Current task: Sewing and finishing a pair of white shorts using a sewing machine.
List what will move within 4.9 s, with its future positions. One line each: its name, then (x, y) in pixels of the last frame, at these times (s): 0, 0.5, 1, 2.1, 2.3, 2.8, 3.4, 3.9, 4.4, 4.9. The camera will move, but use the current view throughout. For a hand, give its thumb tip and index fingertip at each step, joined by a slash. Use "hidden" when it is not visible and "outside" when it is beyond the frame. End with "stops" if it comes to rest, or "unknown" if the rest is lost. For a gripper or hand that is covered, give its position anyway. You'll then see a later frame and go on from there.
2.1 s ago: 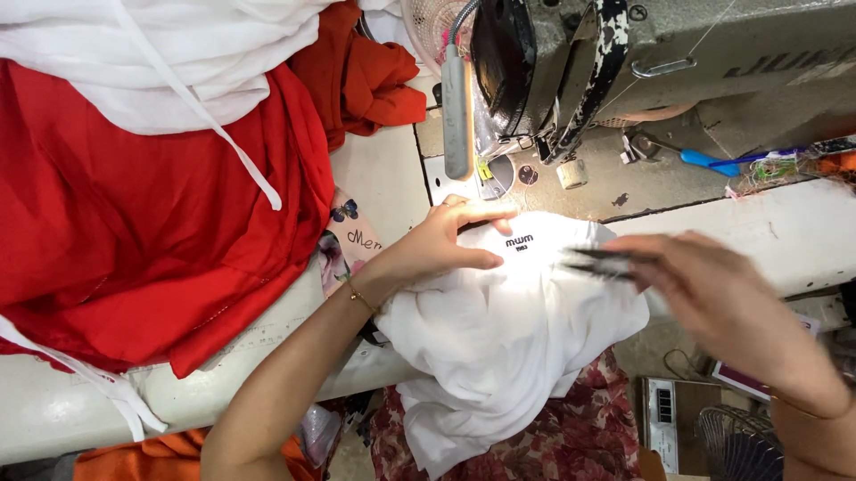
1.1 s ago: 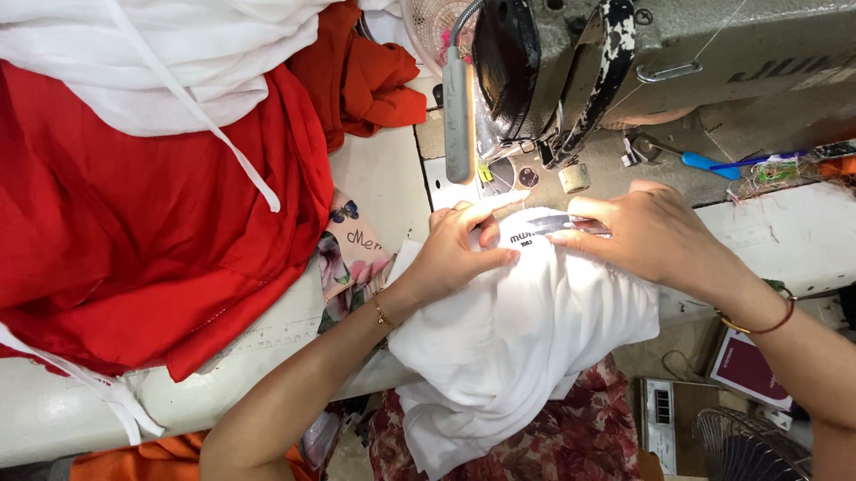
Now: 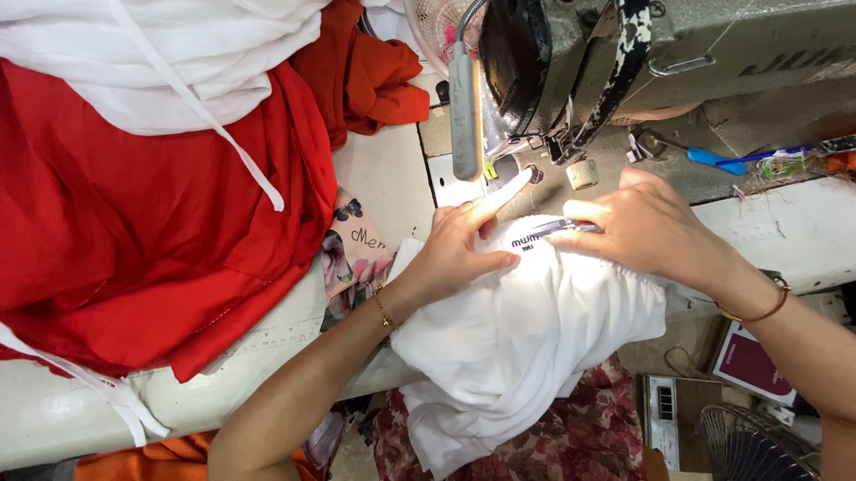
metal thread snips: (562, 228) (554, 233) (554, 233) (548, 213) (560, 208) (551, 272) (568, 254) (543, 209) (620, 206) (548, 252)
left hand: (513, 261)/(505, 214) (480, 243)/(495, 234) (491, 234)/(490, 226) (489, 224)/(484, 222) (489, 215)/(483, 213) (507, 233)/(541, 262) (514, 265)/(521, 244) (524, 270)/(530, 239) (525, 273)/(533, 247) (496, 243)/(534, 253)
right hand: (557, 250)/(570, 224) (545, 259)/(566, 230) (543, 253)/(552, 229) (535, 247)/(551, 217) (547, 251)/(561, 205) (565, 260)/(582, 249) (563, 257)/(554, 242) (571, 213)/(592, 220) (610, 218)/(631, 210) (548, 272)/(569, 256)

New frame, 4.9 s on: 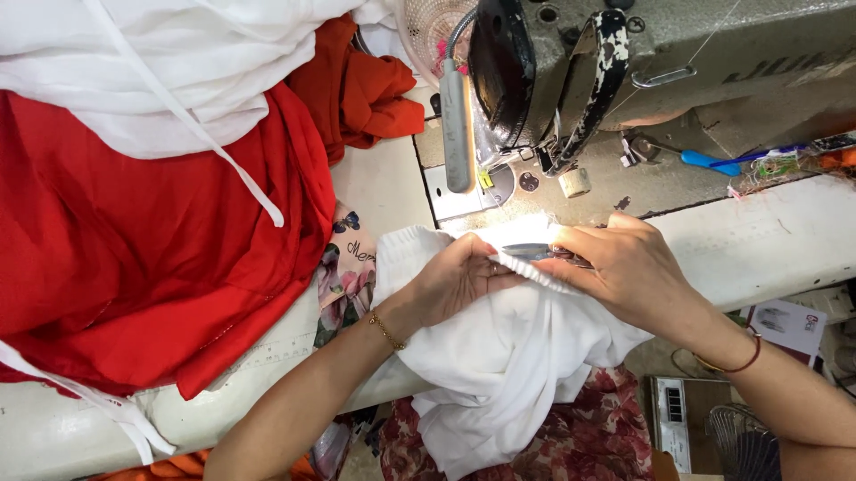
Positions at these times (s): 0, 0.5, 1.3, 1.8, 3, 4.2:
metal thread snips: (542, 251) (545, 247) (546, 245) (541, 247) (560, 250) (613, 176)
left hand: (491, 244)/(529, 253) (488, 248)/(529, 249) (491, 249)/(528, 247) (491, 250)/(529, 247) (491, 248)/(527, 252) (503, 260)/(532, 266)
right hand: (543, 271)/(563, 255) (544, 267)/(577, 258) (542, 262)/(552, 252) (535, 267)/(569, 258) (561, 273)/(581, 256) (619, 189)/(622, 158)

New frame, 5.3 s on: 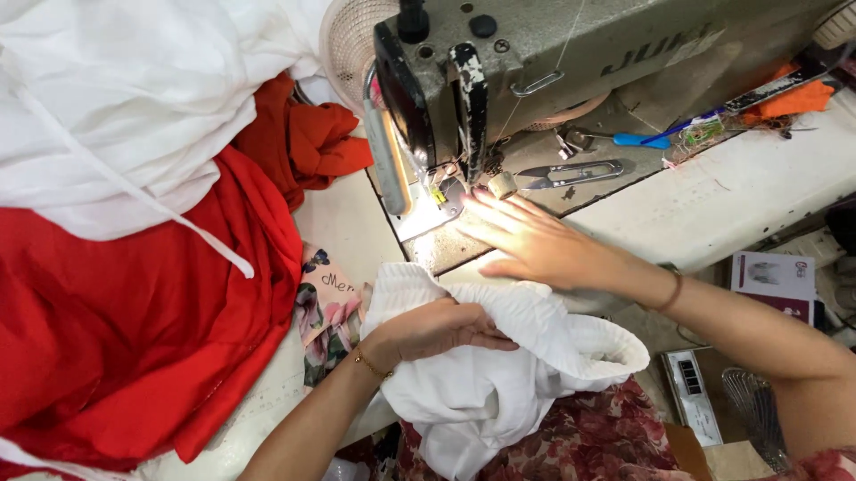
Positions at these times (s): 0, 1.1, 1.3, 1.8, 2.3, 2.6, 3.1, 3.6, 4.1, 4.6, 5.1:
white shorts with elastic waistband: (492, 367) (487, 367) (485, 368) (489, 357) (491, 362) (489, 369) (521, 366) (534, 347) (554, 339) (557, 335) (563, 325)
left hand: (487, 317)/(511, 332) (483, 318)/(503, 334) (480, 318)/(497, 336) (482, 309)/(502, 331) (483, 302)/(508, 323) (492, 287)/(519, 295) (473, 325)/(468, 287) (422, 265)/(397, 296) (452, 291)/(415, 284) (440, 286)/(417, 268) (451, 265)/(440, 243)
right hand: (486, 275)/(464, 219) (517, 228)/(525, 228) (601, 194)/(596, 192) (698, 177)/(687, 164) (804, 138)/(806, 125) (596, 360)/(581, 297) (643, 279)/(629, 283) (650, 248)/(658, 252) (705, 226)/(727, 239) (701, 221)/(723, 235) (717, 212)/(742, 199)

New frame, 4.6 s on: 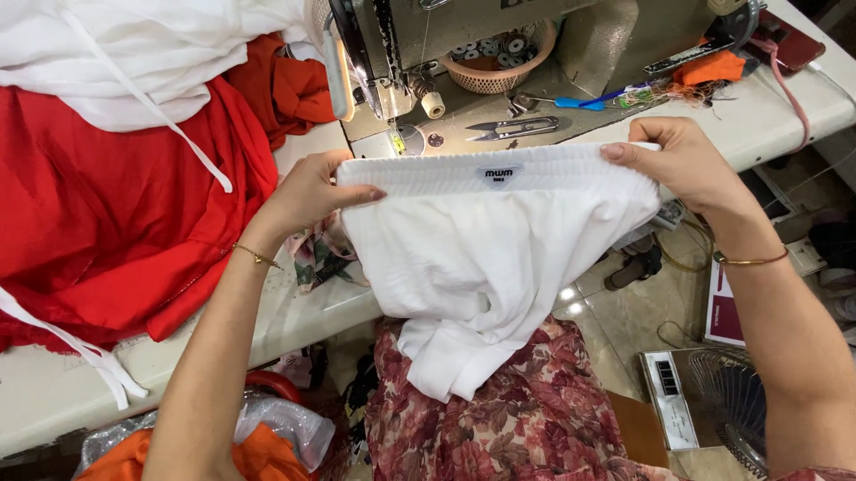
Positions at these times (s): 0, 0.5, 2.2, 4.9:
white shorts with elastic waistband: (484, 250) (489, 240) (776, 256) outside
left hand: (380, 195)/(366, 186) (387, 174)/(386, 166) outside (750, 258)/(762, 220)
right hand: (609, 152)/(630, 166) (617, 139)/(643, 132) outside outside

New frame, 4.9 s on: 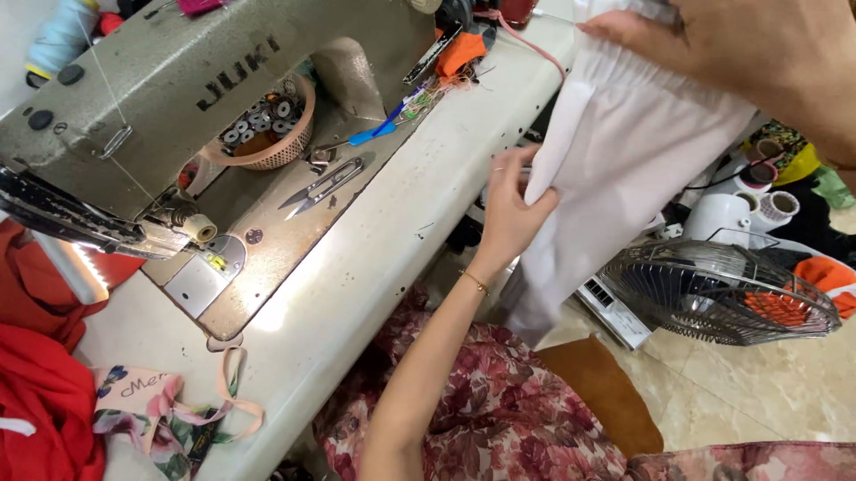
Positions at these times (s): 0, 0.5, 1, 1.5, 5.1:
white shorts with elastic waistband: (622, 140) (635, 141) (591, 218) (497, 284) (460, 187)
left hand: (554, 190)/(545, 154) (514, 255)/(518, 238) (507, 237)/(547, 243) (450, 249)/(485, 251) (244, 128)/(256, 86)

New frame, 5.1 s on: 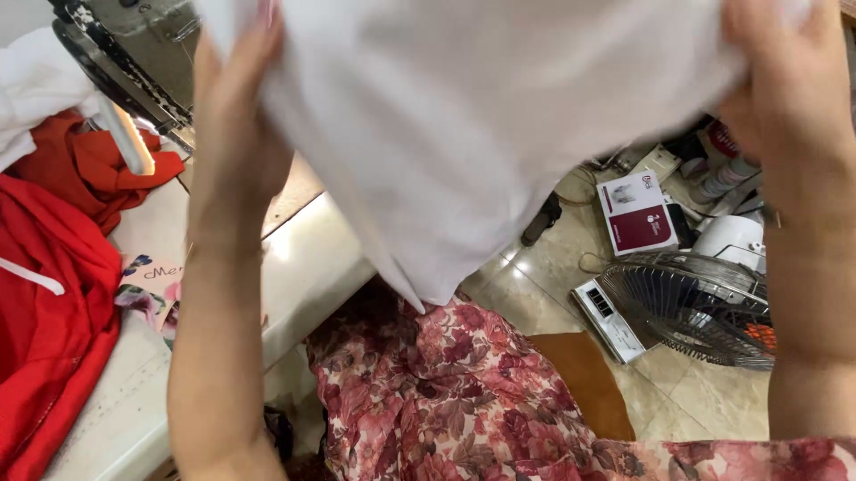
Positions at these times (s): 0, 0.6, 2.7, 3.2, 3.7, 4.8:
white shorts with elastic waistband: (475, 107) (437, 343) outside stops
white garment with thin straps: (33, 87) (33, 87) (33, 87) (33, 87) outside hidden
left hand: (263, 21)/outside (361, 329)/(360, 314) unknown
right hand: outside (544, 248)/(533, 248) (367, 364)/(357, 354) (364, 351)/(360, 347) (385, 329)/(385, 331) (390, 340)/(385, 336)

